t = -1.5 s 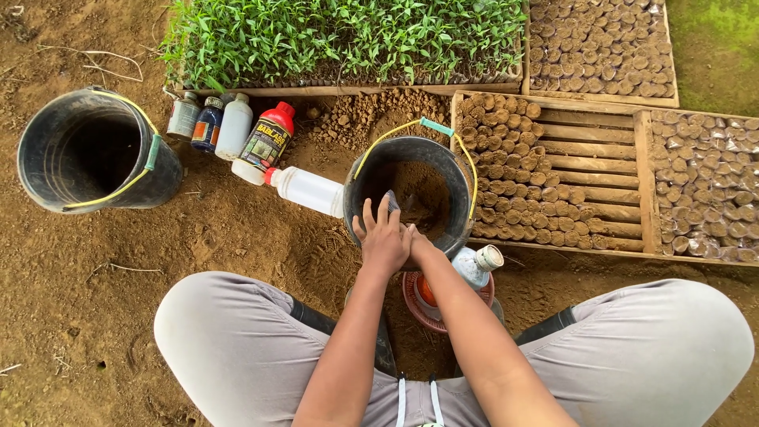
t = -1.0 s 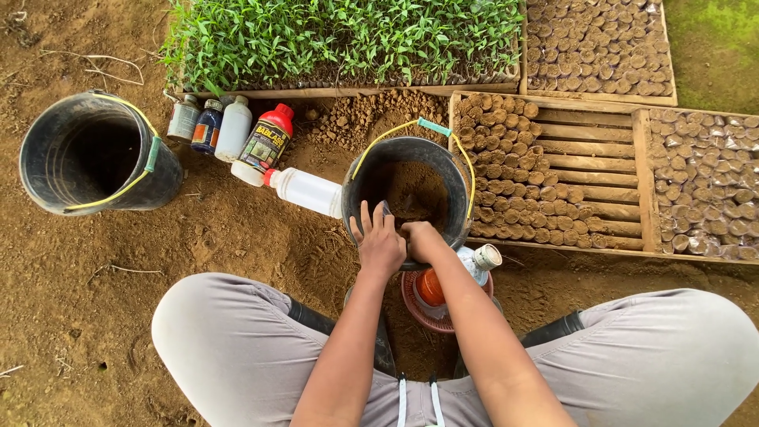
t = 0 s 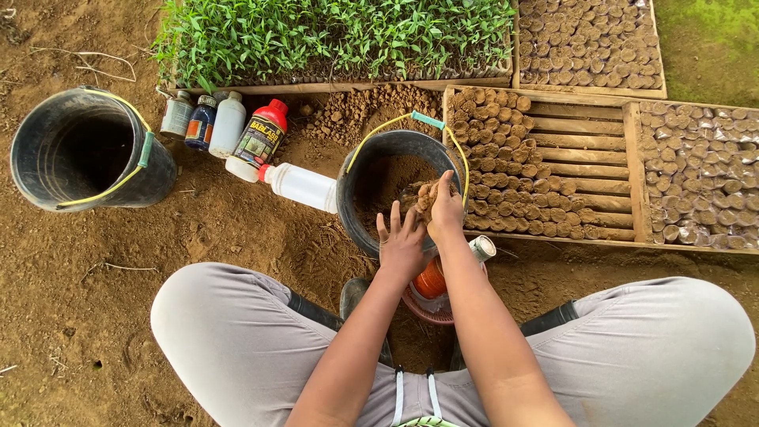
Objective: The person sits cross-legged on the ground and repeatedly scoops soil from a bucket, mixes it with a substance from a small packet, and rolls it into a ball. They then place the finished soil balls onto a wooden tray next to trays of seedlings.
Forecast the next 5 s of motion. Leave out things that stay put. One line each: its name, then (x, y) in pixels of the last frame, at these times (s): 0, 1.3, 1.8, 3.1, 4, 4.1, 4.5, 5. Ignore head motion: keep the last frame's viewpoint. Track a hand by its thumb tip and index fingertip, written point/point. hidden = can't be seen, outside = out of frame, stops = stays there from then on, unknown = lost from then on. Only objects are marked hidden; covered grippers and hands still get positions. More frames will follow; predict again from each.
left hand: (434, 252)/(419, 228) (421, 238)/(414, 215) (405, 237)/(404, 217) (401, 236)/(410, 217) (422, 239)/(419, 215) (423, 238)/(419, 214) (419, 230)/(425, 193) (412, 216)/(405, 192)
right hand: (453, 169)/(432, 192) (407, 198)/(406, 214) (423, 213)/(423, 210) (408, 213)/(399, 203) (428, 204)/(417, 192) (425, 204)/(417, 191) (427, 199)/(422, 190) (414, 203)/(412, 197)

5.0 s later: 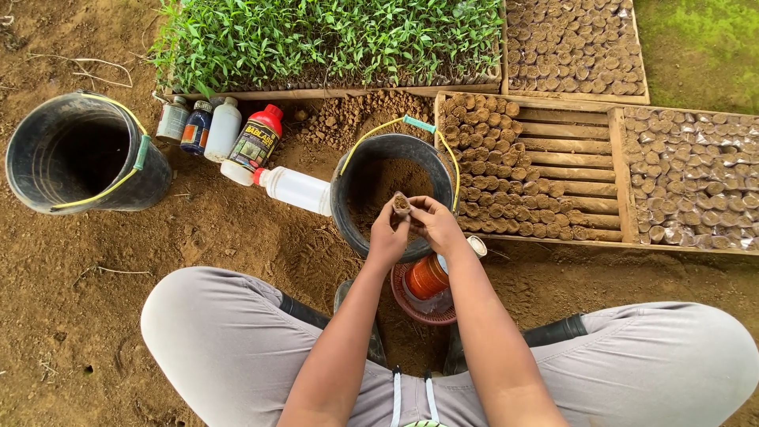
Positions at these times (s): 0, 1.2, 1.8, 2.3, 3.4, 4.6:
left hand: (407, 219)/(401, 195) (400, 209)/(394, 191) (401, 206)/(395, 189) (404, 211)/(395, 191) (414, 212)/(398, 191) (428, 221)/(417, 197)
right hand: (410, 206)/(407, 200) (390, 207)/(397, 210) (399, 191)/(392, 198) (400, 191)/(391, 205) (397, 245)/(392, 237) (471, 159)/(446, 189)

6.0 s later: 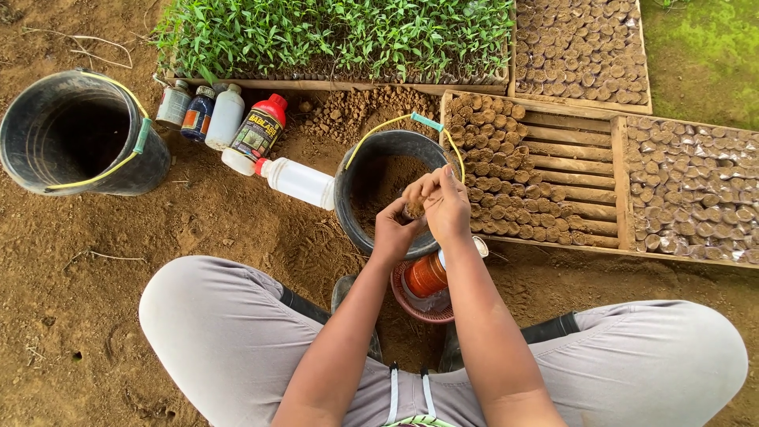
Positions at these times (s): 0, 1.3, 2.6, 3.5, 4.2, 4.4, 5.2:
left hand: (423, 219)/(414, 196) (416, 212)/(412, 188) (407, 203)/(405, 192) (420, 206)/(408, 192) (419, 225)/(417, 199) (419, 225)/(417, 199) (433, 234)/(432, 228)
right hand: (452, 167)/(431, 196) (399, 197)/(404, 183) (394, 240)/(400, 242) (479, 166)/(459, 181) (445, 165)/(427, 195) (440, 167)/(426, 195) (406, 184)/(414, 198)

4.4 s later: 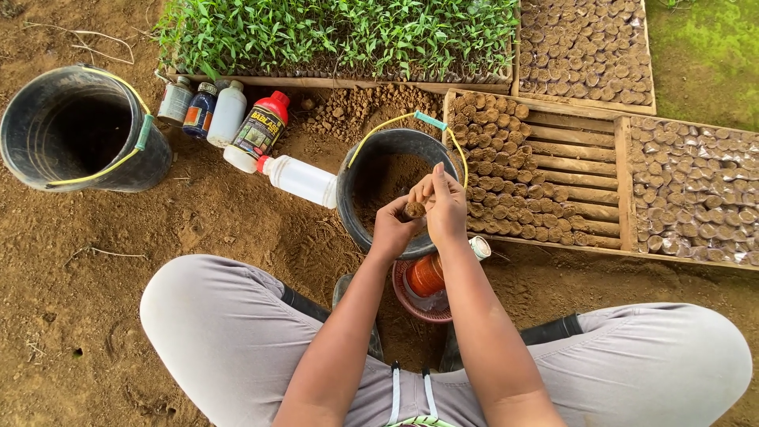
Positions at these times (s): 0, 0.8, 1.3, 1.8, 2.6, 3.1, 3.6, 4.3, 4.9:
small clear plastic soil sleeve: (413, 210) (415, 222) (416, 216) (406, 231) (481, 186) (534, 128) (522, 113) (520, 104) (520, 104)
left hand: (420, 223)/(419, 197) (435, 232)/(433, 227) (420, 201)/(419, 197) (386, 186)/(390, 183) (426, 230)/(406, 216) (419, 231)/(396, 215) (420, 228)/(399, 212) (406, 212)/(401, 205) (390, 215)/(382, 203)
right hand: (442, 164)/(427, 193) (407, 182)/(415, 196) (448, 172)/(430, 182) (417, 235)/(404, 210) (460, 198)/(464, 189) (520, 156)/(525, 151) (513, 151)/(517, 137) (504, 142)/(510, 137) (438, 233)/(437, 232)

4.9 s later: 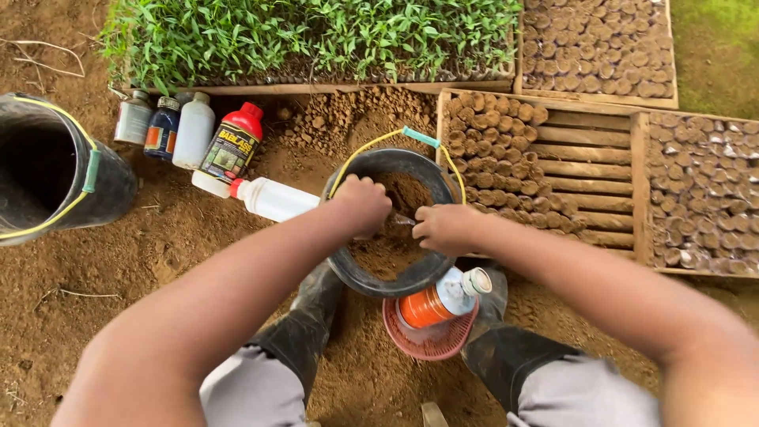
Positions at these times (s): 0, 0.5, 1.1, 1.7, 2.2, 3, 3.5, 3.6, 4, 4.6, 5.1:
small clear plastic soil sleeve: (403, 219) (406, 199) (408, 194) (419, 181) (412, 185) (406, 180) (399, 184) (400, 186) (401, 193) stops
left hand: (379, 224)/(370, 209) (387, 215)/(392, 181) (399, 203)/(398, 202) (412, 197)/(413, 178) (408, 208)/(409, 198) (401, 204)/(404, 189) (391, 226)/(394, 197) (392, 227)/(394, 199) (388, 232)/(399, 198) (393, 241)/(402, 208) (392, 240)/(398, 205)
right hand: (433, 242)/(432, 240) (420, 216)/(415, 208) (419, 207)/(416, 189) (426, 177)/(417, 194) (422, 178)/(415, 194) (418, 177)/(411, 186) (410, 256)/(407, 239) (421, 253)/(410, 248) (417, 211)/(417, 210) (415, 199)/(401, 185) (423, 202)/(408, 196)

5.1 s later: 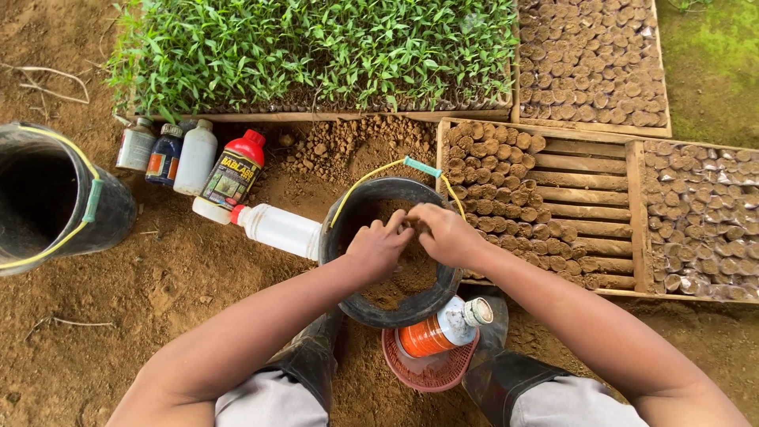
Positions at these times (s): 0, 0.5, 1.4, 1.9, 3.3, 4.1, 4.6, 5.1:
small clear plastic soil sleeve: (407, 223) (404, 230) (414, 220) (410, 224) (403, 213) (412, 216) (430, 211) (432, 223)
left hand: (395, 267)/(402, 232) (394, 271)/(400, 240) (399, 271)/(407, 240) (399, 268)/(404, 237) (395, 256)/(399, 224) (399, 257)/(403, 225) (413, 255)/(414, 228) (417, 250)/(438, 217)
right hand: (427, 231)/(412, 224) (410, 298)/(406, 284) (423, 222)/(415, 218) (424, 228)/(409, 224) (423, 251)/(424, 251) (429, 220)/(407, 218) (439, 226)/(421, 189) (428, 234)/(422, 217)

